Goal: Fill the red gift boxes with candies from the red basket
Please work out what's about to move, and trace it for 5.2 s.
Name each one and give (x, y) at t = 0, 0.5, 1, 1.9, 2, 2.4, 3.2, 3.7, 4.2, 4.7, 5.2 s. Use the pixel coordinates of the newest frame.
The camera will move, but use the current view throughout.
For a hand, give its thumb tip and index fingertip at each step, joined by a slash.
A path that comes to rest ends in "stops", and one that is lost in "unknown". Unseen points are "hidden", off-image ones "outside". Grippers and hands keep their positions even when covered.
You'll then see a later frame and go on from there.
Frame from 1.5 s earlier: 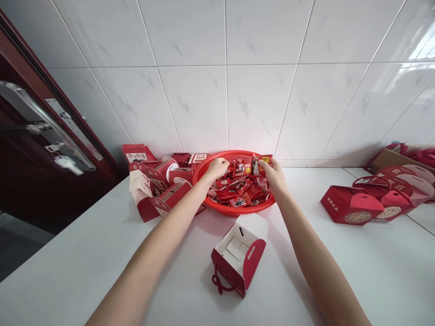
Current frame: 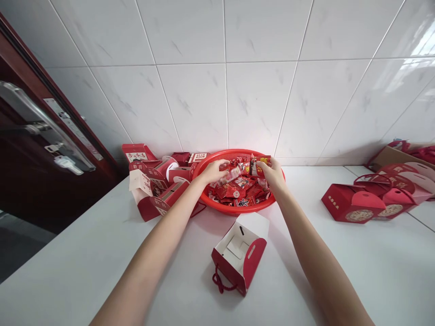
bunch of red and yellow candy packets: (259, 166) (259, 165) (255, 167) (256, 167) (255, 167) (256, 167) (260, 164) (261, 164) (257, 157) (257, 155) (262, 154)
red candy packet with yellow lettering: hidden hidden hidden hidden hidden hidden hidden (230, 158) (240, 155) stops
left hand: (232, 171)/(234, 164) (239, 181)/(239, 176) (236, 169)/(243, 161) (228, 172)/(226, 171) unknown
right hand: (257, 162)/(259, 161) (257, 161)/(259, 162) (248, 162)/(252, 167) (250, 167)/(254, 163) (250, 167)/(254, 163) (249, 168)/(253, 163) (254, 163)/(259, 160) (254, 161)/(260, 160) (249, 155)/(253, 151) (248, 156)/(255, 148) (250, 157)/(258, 144)

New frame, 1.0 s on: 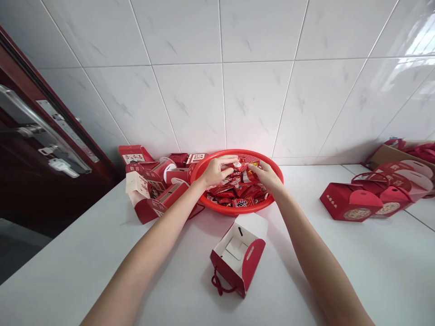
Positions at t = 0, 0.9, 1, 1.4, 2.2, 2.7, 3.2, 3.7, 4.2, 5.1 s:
bunch of red and yellow candy packets: (253, 168) (254, 167) (253, 167) (253, 167) (257, 165) (259, 164) (254, 157) (255, 155) (259, 154) (256, 205)
red candy packet with yellow lettering: hidden hidden hidden hidden hidden (227, 158) (237, 155) (238, 155) (239, 154) (221, 249)
left hand: (234, 170)/(241, 162) (226, 173)/(224, 171) unknown
right hand: (246, 163)/(250, 168) (248, 168)/(251, 163) (248, 168)/(252, 163) (247, 168)/(251, 163) (252, 163)/(257, 161) (252, 162)/(258, 160) (246, 156)/(251, 152) (245, 156)/(253, 148) (247, 158)/(255, 144) (257, 223)/(245, 199)

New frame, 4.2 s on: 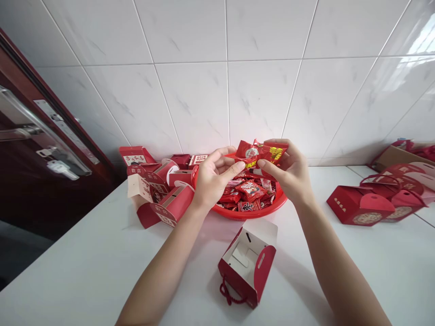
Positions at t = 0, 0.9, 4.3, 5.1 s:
bunch of red and yellow candy packets: (270, 157) (270, 212) hidden hidden
red candy packet with yellow lettering: (249, 157) (238, 264) (233, 310) (238, 270)
left hand: (248, 163)/(238, 151) (246, 242)/(244, 241) (236, 281)/(236, 304) (247, 252)/(241, 264)
right hand: (258, 161)/(265, 147) (272, 232)/(257, 205) (263, 260)/(258, 272) (258, 242)/(255, 238)

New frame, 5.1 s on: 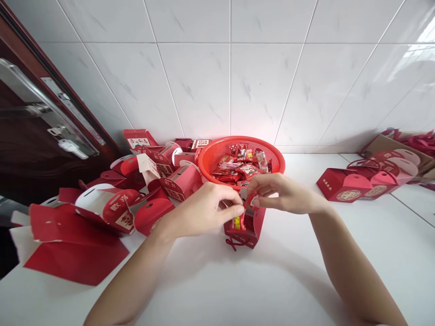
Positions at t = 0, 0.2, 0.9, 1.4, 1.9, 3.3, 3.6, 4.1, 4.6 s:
red gift box with cord handle: (245, 225) (248, 223) (244, 234) (240, 233) (240, 233) (245, 230) (242, 228) stops
red candy packet with yellow lettering: (237, 222) (224, 247) (225, 234) (235, 216) (240, 204) (241, 231) (241, 226) stops
left hand: (244, 209)/(239, 219) (233, 230)/(222, 244) (233, 217)/(221, 225) (240, 201)/(228, 211) (236, 200)/(224, 218) (236, 237)/(234, 239) (239, 184)/(239, 185) (242, 165)/(240, 162) (238, 172)/(236, 169)
right hand: (253, 203)/(251, 200) (250, 206)/(247, 210) (248, 218)/(244, 226) (240, 215)/(247, 221) (248, 208)/(247, 203) (263, 229)/(255, 232) (269, 219)/(253, 209) (284, 205)/(274, 198) (286, 203)/(275, 193)

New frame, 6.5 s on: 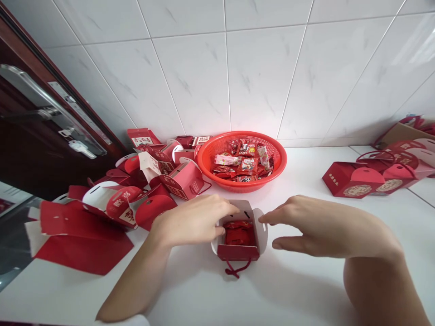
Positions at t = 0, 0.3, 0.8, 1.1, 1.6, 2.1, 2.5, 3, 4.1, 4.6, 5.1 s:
red gift box with cord handle: (239, 236) (248, 224) (247, 224) (247, 226) (248, 225) (240, 226) (241, 225) (272, 222) (320, 180) stops
red gift box with gold emblem: (154, 209) (154, 209) (154, 209) (154, 209) (154, 209) (154, 209) (154, 209) (154, 209) (154, 209) (154, 209) (171, 216)
left hand: (221, 227)/(242, 227) (223, 217)/(240, 205) (221, 215)/(241, 207) (233, 216)/(234, 222) (242, 217)/(238, 215) (247, 227)/(243, 203) (231, 213)/(233, 204) (261, 215)/(260, 214) (239, 193)/(241, 187) (148, 196)/(151, 188) (148, 196)/(151, 207)
right hand: (275, 242)/(263, 235) (273, 216)/(272, 217) (266, 224)/(265, 214) (265, 221)/(269, 212) (264, 217)/(255, 205) (260, 233)/(250, 222) (248, 233)/(256, 223) (267, 215)/(279, 208) (301, 176)/(302, 170) (260, 214)/(248, 211) (259, 215)/(247, 214)

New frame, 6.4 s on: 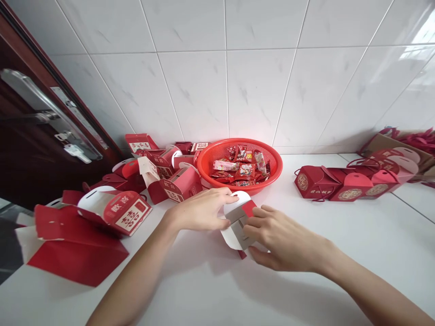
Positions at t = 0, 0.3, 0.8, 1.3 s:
red gift box with gold emblem: (241, 223) (248, 231) (240, 229) (236, 221)
left hand: (228, 222)/(237, 213) (232, 231)/(235, 218) (228, 249)/(241, 212) (224, 232)/(234, 199)
right hand: (250, 245)/(255, 248) (262, 248)/(270, 222) (249, 240)/(256, 217) (248, 227)/(254, 207)

